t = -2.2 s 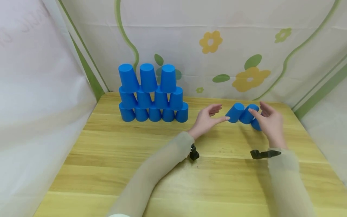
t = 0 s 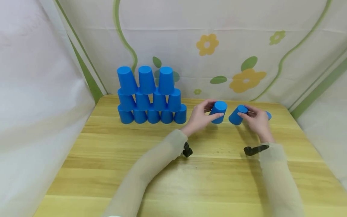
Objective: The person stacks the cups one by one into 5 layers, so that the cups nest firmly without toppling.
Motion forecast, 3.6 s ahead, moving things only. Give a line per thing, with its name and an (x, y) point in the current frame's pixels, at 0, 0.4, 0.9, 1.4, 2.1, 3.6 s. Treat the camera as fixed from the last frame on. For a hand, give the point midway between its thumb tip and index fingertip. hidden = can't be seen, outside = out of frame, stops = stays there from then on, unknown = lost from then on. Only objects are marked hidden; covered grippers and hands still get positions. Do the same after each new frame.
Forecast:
blue plastic cup: (219, 112) (211, 113) (198, 113) (180, 109) (138, 73) hidden
left hand: (222, 108) (213, 108) (198, 108) (178, 102) (133, 64) unknown

